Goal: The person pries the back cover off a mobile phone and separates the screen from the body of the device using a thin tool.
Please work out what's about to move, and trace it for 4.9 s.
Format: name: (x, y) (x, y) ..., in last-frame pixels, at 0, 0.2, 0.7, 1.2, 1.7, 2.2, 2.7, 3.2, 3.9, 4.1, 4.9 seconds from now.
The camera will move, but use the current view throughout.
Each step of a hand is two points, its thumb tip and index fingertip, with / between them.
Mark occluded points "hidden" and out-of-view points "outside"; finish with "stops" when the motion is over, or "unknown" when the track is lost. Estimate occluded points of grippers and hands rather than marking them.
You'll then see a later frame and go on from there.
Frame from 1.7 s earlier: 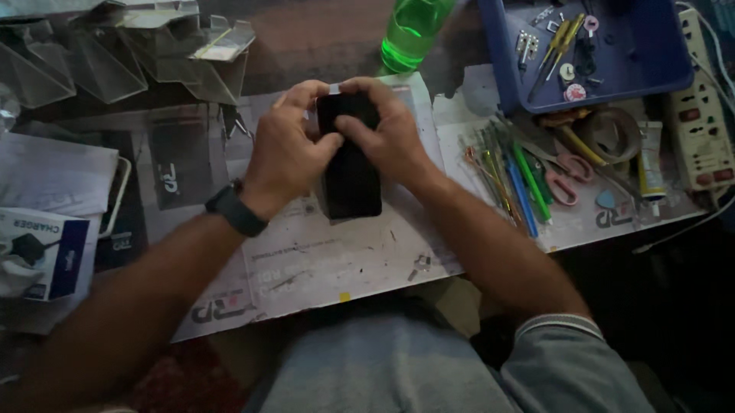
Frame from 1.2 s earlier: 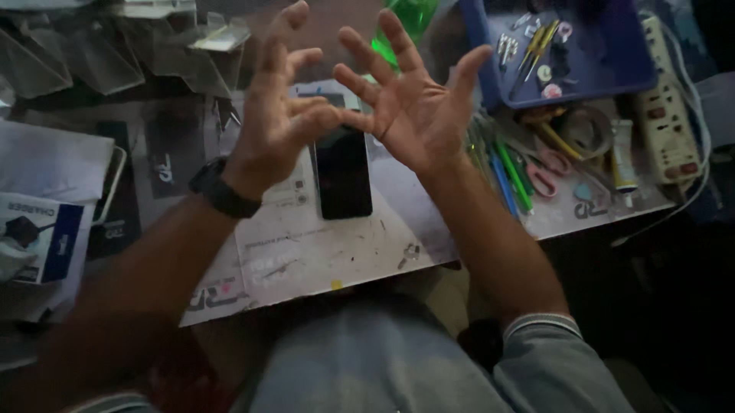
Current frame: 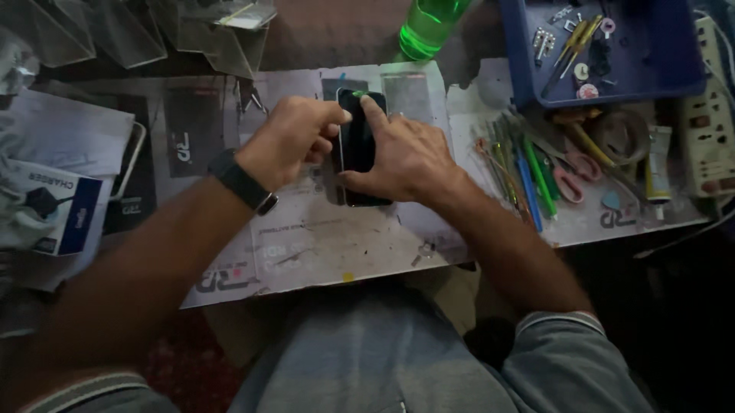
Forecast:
mint-green smartphone: (363, 148) (358, 142) (403, 117) (392, 102) (381, 114) (361, 116) (357, 120) (361, 124) (366, 125) stops
left hand: (344, 114)/(335, 125) (349, 121)/(345, 111) (349, 88)/(365, 79) (358, 79)/(351, 35) (343, 72)/(350, 67) (332, 76)/(335, 75) (329, 81)/(325, 73) (316, 78)/(318, 68) (326, 83)/(329, 95) (324, 81)/(328, 91) (320, 85)/(320, 90)
right hand: (347, 185)/(372, 95) (344, 178)/(369, 80) (374, 99)/(353, 105) (411, 57)/(337, 89) (381, 95)/(372, 53) (374, 98)/(366, 72) (370, 101)/(363, 78) (376, 97)/(361, 77) (376, 91)/(363, 78) (378, 89)/(364, 79) (384, 85)/(369, 80)

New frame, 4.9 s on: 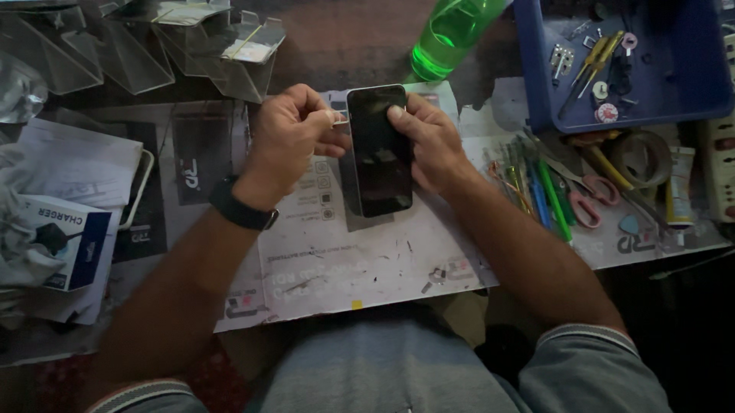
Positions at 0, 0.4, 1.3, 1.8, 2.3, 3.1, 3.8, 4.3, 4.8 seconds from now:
mint-green smartphone: (380, 150) (380, 146) (378, 144) (377, 146) (402, 176) (392, 156) (374, 164) (367, 149) (371, 146)
small SIM card tray: (340, 117) (300, 134) (238, 175) (233, 176) (228, 176) (228, 176) (228, 176) (228, 176) hidden
left hand: (332, 110)/(331, 115) (284, 126)/(288, 134) (230, 163)/(230, 171) (221, 166)/(216, 168) (350, 147)/(352, 112) (331, 126)/(344, 116) (332, 130)/(335, 103) (324, 135)/(338, 96) (301, 107)/(294, 92)
right hand: (395, 108)/(380, 103) (390, 109)/(377, 97) (389, 105)/(376, 102) (386, 106)/(373, 102) (381, 126)/(355, 129) (415, 134)/(345, 154) (382, 190)/(347, 115) (363, 190)/(356, 94) (365, 189)/(356, 95)

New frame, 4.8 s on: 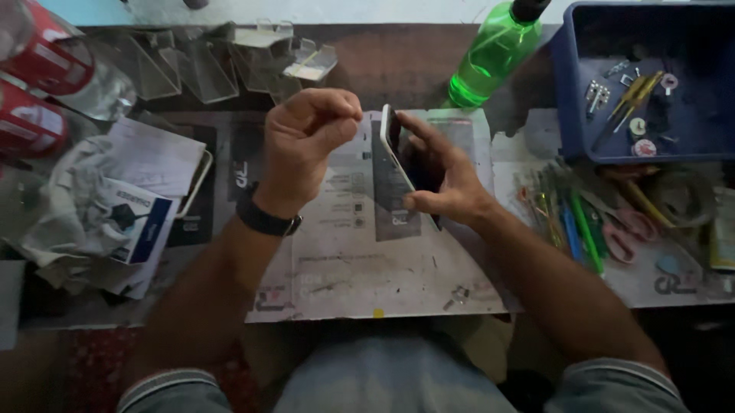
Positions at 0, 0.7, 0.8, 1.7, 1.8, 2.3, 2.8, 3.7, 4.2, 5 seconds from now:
mint-green smartphone: (412, 164) (408, 168) (408, 169) (405, 169) (406, 170) (398, 166) (396, 162) (394, 158) (390, 172) (388, 134)
left hand: (352, 125)/(347, 111) (347, 140)/(333, 91) (347, 140)/(332, 91) (326, 154)/(336, 115) (326, 154)/(338, 118) (347, 160)/(367, 126) (348, 169)/(365, 130) (349, 162)/(379, 121) (349, 158)/(377, 128) (352, 138)/(353, 121)
right hand: (403, 204)/(401, 117) (403, 206)/(395, 123) (403, 206)/(394, 123) (400, 211)/(390, 125) (400, 211)/(391, 125) (391, 208)/(397, 122) (390, 202)/(404, 120) (391, 197)/(406, 116) (387, 211)/(397, 134) (398, 172)/(467, 92)

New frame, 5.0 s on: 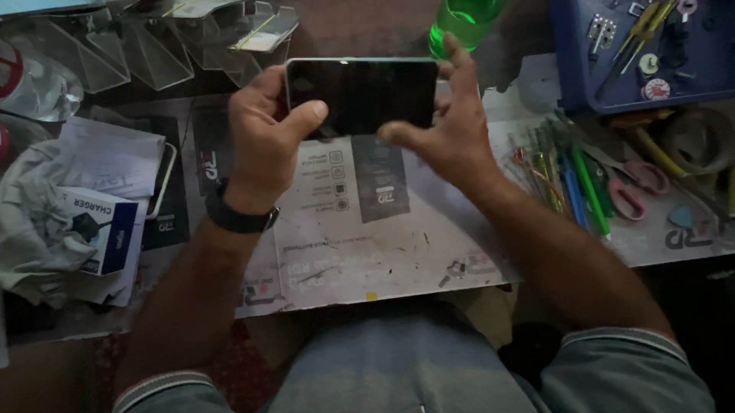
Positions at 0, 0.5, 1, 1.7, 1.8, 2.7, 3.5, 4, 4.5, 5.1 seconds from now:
mint-green smartphone: (362, 96) (416, 104) (391, 138) (384, 135) (382, 135) (389, 140) (392, 150) (414, 134) (400, 152) (377, 133)
left hand: (321, 105)/(320, 84) (403, 177)/(393, 145) (342, 134)/(356, 103) (344, 138)/(355, 105) (343, 141)/(353, 108) (351, 138)/(357, 95) (353, 139)/(350, 102) (408, 204)/(439, 158) (415, 206)/(437, 162) (375, 148)/(388, 101)
right hand: (379, 138)/(450, 37) (428, 102)/(431, 45) (391, 183)/(386, 83) (382, 180)/(381, 88) (380, 177)/(379, 88) (390, 183)/(385, 81) (384, 186)/(375, 91) (430, 105)/(383, 123) (414, 156)/(381, 130) (487, 323)/(439, 282)

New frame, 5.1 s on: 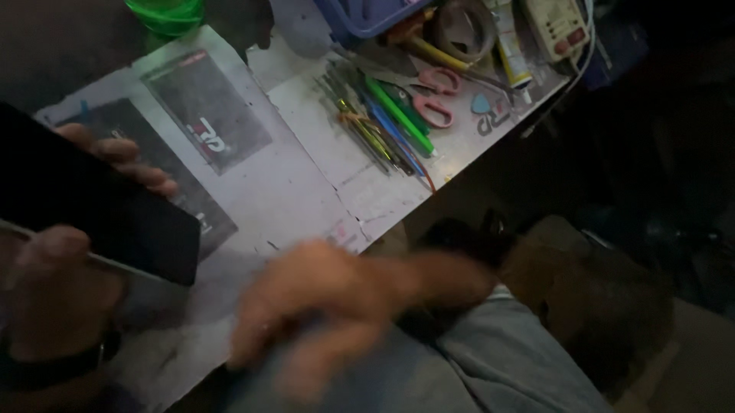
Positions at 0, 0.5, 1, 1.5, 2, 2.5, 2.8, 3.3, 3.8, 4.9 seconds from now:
mint-green smartphone: (90, 201) (108, 185) (89, 194) (88, 187) (76, 187) (102, 188) (98, 186) (116, 201) (101, 218) (95, 211)
thin dark flat pry tool: (370, 124) (370, 124) (370, 124) (370, 124) (355, 138) (362, 154) (359, 152) (385, 127) outside hidden
left hand: (89, 229)/(86, 144) (43, 168)/(119, 133) (7, 166)/(148, 154) (25, 166)/(133, 149) outside/(116, 139) (9, 180)/(122, 129) outside/(128, 141) (72, 186)/(99, 134) (95, 206)/outside (158, 209)/outside
right hand: (299, 404)/(247, 362) (283, 392)/(262, 367) (377, 126)/(381, 109) (371, 161)/(371, 137) (385, 155)/(385, 135) (399, 165)/(397, 133) (400, 158)/(405, 125) (432, 125)/(447, 125) (79, 112)/(72, 89) (87, 137)/(71, 107)

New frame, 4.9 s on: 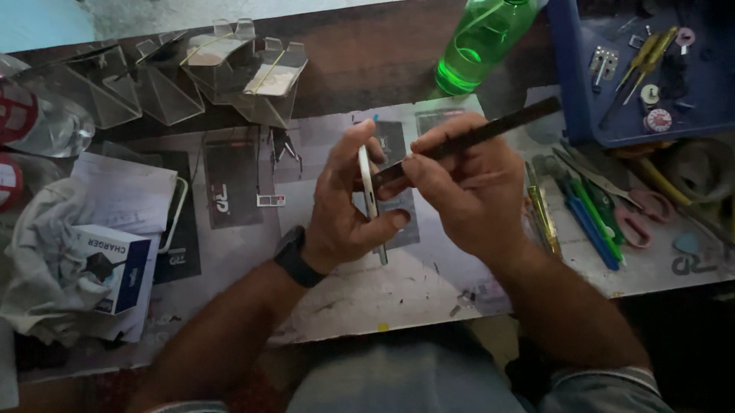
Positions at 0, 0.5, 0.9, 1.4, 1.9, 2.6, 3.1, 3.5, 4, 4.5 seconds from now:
mint-green smartphone: (373, 201) (373, 199) (373, 194) (376, 194) (376, 195) (374, 197) (374, 201) (375, 204) (352, 185) (354, 177)
thin dark flat pry tool: (469, 139) (462, 127) (476, 121) (482, 123) (466, 134) (458, 132) (455, 138) (446, 150) (432, 142) (435, 150)
left hand: (401, 215)/(367, 130) (386, 205)/(373, 117) (383, 199)/(380, 111) (372, 166)/(382, 146) (329, 136)/(385, 143) (320, 132)/(385, 139) (329, 137)/(391, 141) (334, 140)/(391, 145) (291, 120)/(351, 129) (292, 134)/(342, 123)
right hand: (417, 163)/(423, 144) (412, 153)/(419, 134) (416, 140)/(424, 126) (434, 130)/(442, 117) (416, 144)/(429, 132) (413, 140)/(425, 131) (411, 142)/(426, 133) (405, 149)/(412, 139) (434, 184)/(431, 132) (359, 242)/(397, 116)

